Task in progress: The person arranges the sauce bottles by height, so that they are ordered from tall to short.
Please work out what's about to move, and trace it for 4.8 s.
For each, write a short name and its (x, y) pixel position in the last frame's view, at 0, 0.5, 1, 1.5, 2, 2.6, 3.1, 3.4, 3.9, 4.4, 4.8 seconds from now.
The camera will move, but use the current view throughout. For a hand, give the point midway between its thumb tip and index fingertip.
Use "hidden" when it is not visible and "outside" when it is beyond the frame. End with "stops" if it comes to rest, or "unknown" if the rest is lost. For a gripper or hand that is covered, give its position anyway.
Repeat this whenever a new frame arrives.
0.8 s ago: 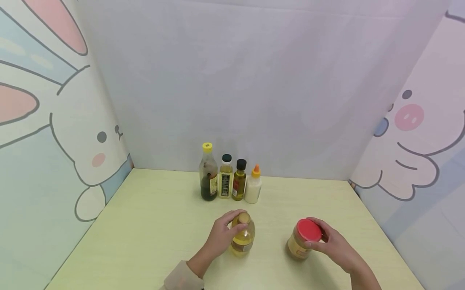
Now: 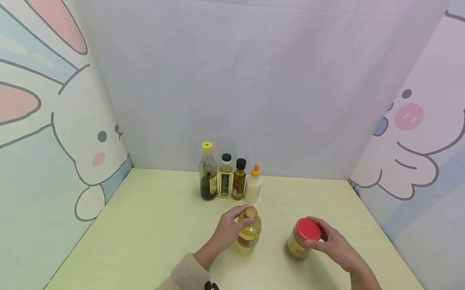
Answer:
gold-capped yellow oil bottle: (249, 230) (254, 227) (257, 224) (261, 218) (264, 212) (271, 207) (274, 205) (274, 204) (275, 200) stops
left hand: (254, 215) (260, 211) (263, 207) (266, 202) (271, 197) (279, 192) (282, 189) (282, 188) (283, 184) (282, 182) (282, 180)

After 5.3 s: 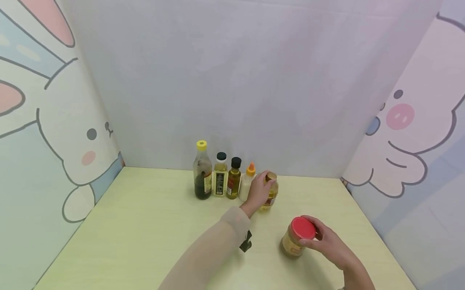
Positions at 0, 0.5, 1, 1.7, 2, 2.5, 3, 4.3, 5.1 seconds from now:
red-lidded peanut butter jar: (297, 237) (297, 237) (297, 237) (297, 237) (297, 237) (296, 238) (295, 232) (289, 208) (287, 198)
right hand: (303, 231) (303, 231) (303, 232) (302, 232) (303, 232) (302, 233) (300, 225) (295, 198) (292, 188)

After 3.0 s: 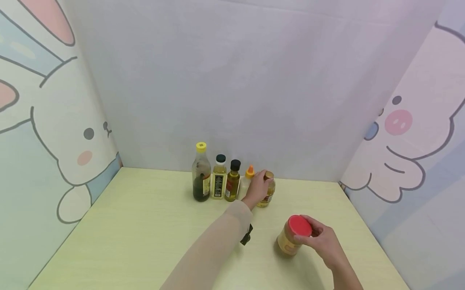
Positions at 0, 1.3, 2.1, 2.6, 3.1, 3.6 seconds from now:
red-lidded peanut butter jar: (294, 235) (288, 211) (286, 201) (285, 196) stops
right hand: (299, 229) (294, 201) (291, 191) (291, 186) stops

